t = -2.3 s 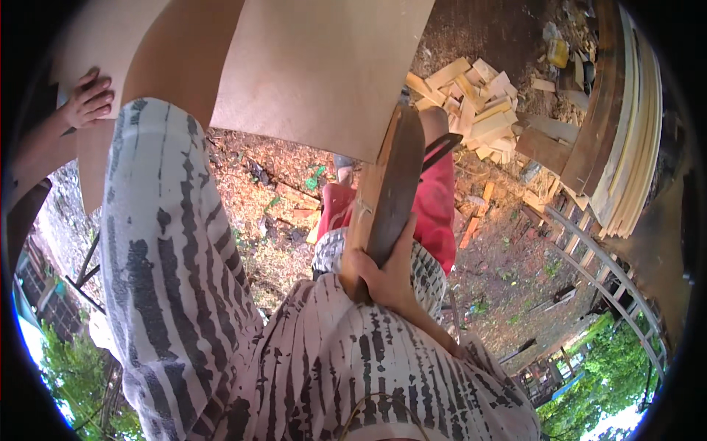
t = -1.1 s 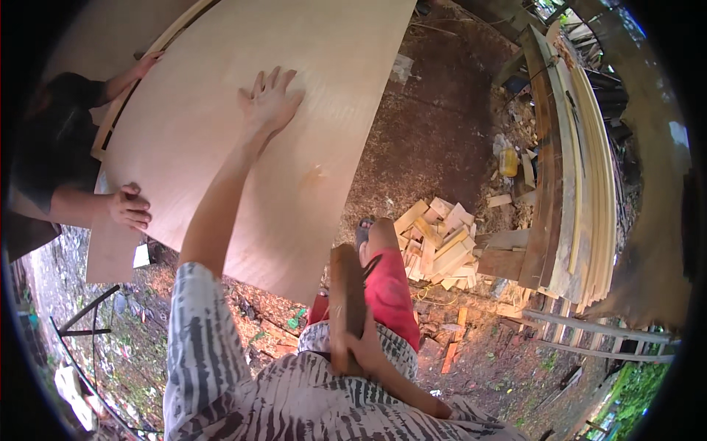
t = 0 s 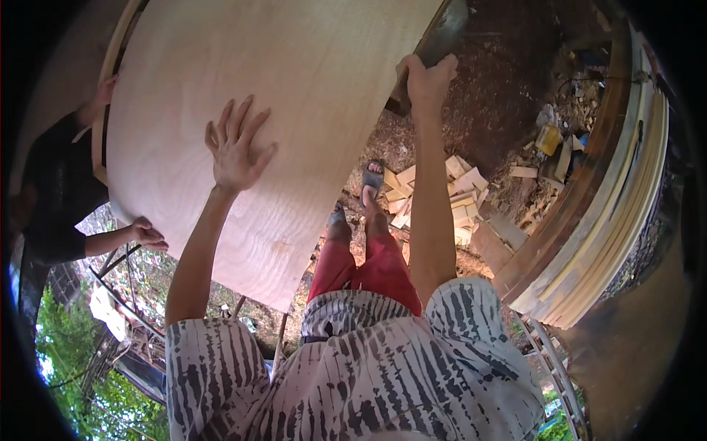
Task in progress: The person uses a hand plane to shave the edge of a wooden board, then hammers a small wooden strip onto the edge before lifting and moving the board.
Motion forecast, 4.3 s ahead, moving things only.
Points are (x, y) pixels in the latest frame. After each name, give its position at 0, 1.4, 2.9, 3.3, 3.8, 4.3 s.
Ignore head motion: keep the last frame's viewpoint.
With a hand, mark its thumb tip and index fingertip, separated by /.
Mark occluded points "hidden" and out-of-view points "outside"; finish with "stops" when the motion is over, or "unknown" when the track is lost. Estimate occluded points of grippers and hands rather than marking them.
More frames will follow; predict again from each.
wooden hand plane: (432, 53) (556, 58) outside outside outside (462, 22)
left hand: (275, 144)/(268, 110) (566, 62)/(536, 57) outside outside outside outside
right hand: (399, 71)/(438, 65) (547, 79)/(554, 61) outside outside outside (435, 21)/(480, 28)

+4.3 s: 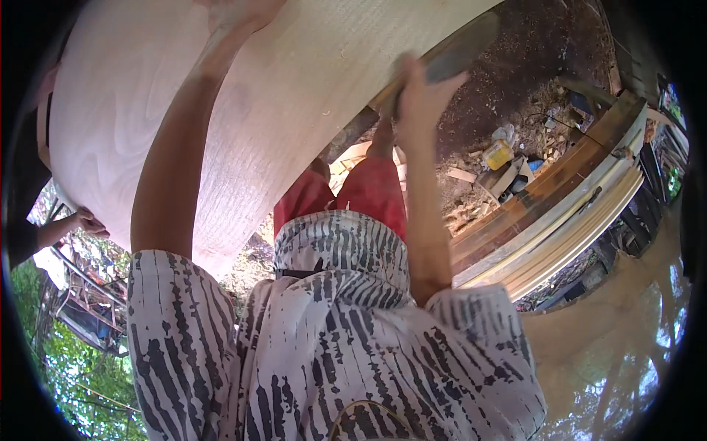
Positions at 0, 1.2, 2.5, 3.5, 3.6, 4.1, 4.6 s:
wooden hand plane: (440, 63) hidden outside (593, 25) (582, 20) (618, 26) (636, 113)

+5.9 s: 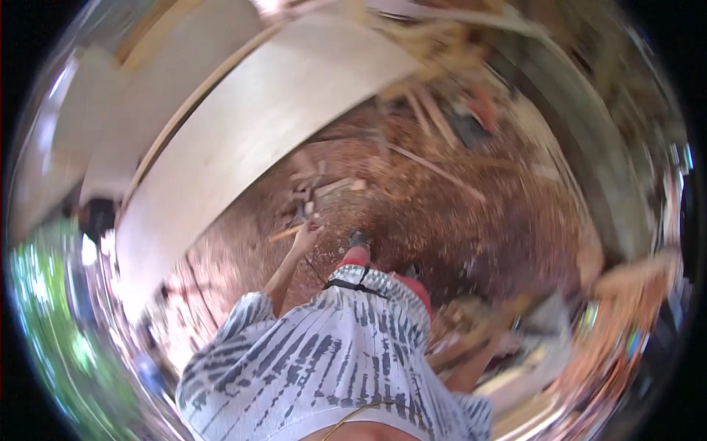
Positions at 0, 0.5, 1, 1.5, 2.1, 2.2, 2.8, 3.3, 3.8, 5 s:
large plywood board: (243, 138) (243, 138) (260, 155) (249, 177) (239, 158) (242, 153) (249, 168) (227, 174) (251, 154) (248, 173)
left hand: (326, 226)/(321, 221) (255, 211)/(260, 211) (246, 216)/(255, 218) (245, 230)/(246, 228) (193, 211)/(196, 222) (203, 204)/(198, 224) (237, 204)/(245, 203) (244, 202)/(248, 205) (243, 219)/(247, 220) (242, 223)/(244, 228)
right hand: (507, 326)/(518, 337) (438, 198)/(447, 193) (451, 78)/(460, 77) (438, 80)/(444, 76) (377, 77)/(388, 74) (367, 77)/(381, 81) (352, 65)/(365, 72) (367, 80)/(377, 87) (365, 88)/(379, 98) (363, 98)/(372, 104)

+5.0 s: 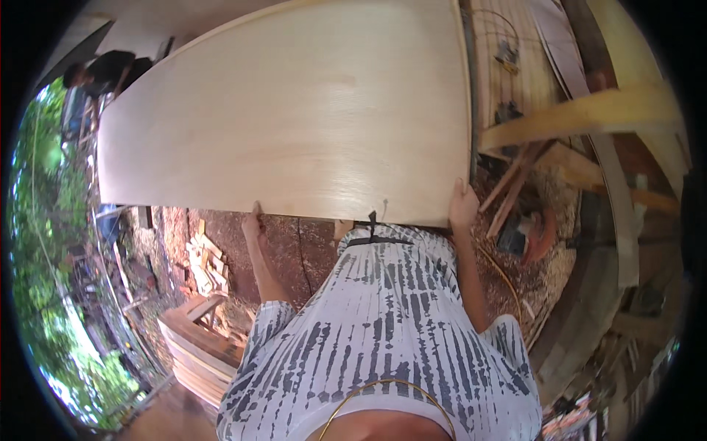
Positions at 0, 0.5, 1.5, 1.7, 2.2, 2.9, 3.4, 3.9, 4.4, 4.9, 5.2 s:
large plywood board: (287, 121) (277, 121) (285, 144) (289, 146) (269, 123) (293, 120) (315, 136) (307, 127) (309, 137) outside outside
left hand: (255, 204)/(255, 211) (258, 212)/(262, 217) (248, 209)/(249, 214) (269, 206)/(276, 204) (268, 204)/(276, 198) (260, 202)/(271, 190) (260, 196)/(272, 185) (271, 189)/(260, 193) (419, 175)/(427, 151) (415, 171)/(421, 145) (397, 158)/(385, 140)
right hand: (457, 179)/(460, 183) (464, 191)/(463, 196) (467, 181)/(467, 188) (464, 183)/(470, 190) (458, 184)/(464, 187) (448, 196)/(461, 194) (455, 194)/(463, 189) (450, 193)/(452, 189) (463, 188)/(464, 183) (459, 165)/(476, 158) (423, 139)/(434, 119)

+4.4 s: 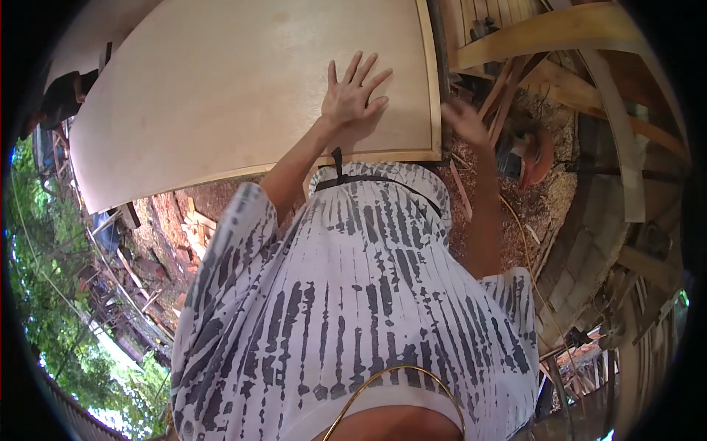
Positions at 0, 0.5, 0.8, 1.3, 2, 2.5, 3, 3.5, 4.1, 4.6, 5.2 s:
claw hammer: hidden hidden hidden (417, 383) (336, 226) (255, 53) outside outside outside hidden hidden
left hand: (385, 98)/(390, 70) (380, 95)/(381, 65) (352, 85)/(334, 68) (324, 301)/(322, 312) (393, 216)/(381, 222) (227, 41)/(232, 37) outside outside unknown
right hand: (441, 106)/(443, 100) (433, 81)/(453, 71) (382, 58)/(391, 34) (301, 75)/(296, 64) (290, 84)/(283, 83) (259, 55)/(251, 51) outside outside outside unknown

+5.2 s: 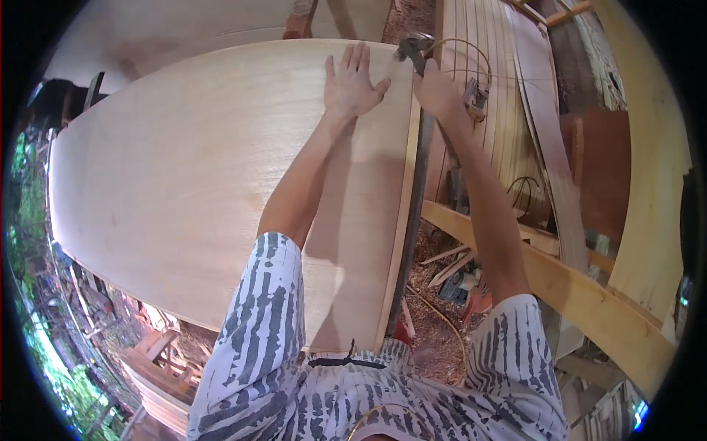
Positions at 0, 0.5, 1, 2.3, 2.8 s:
claw hammer: (429, 84) (382, 80) (363, 75) (391, 265) (386, 271)
left hand: (385, 78)/(363, 44) (333, 61)/(302, 35) (332, 60)/(302, 36) (235, 286)/(221, 299) (232, 259)/(236, 252)
right hand: (414, 74)/(427, 67) (375, 61)/(391, 56) (361, 60)/(371, 52) (377, 286)/(378, 275) (369, 284)/(370, 268)

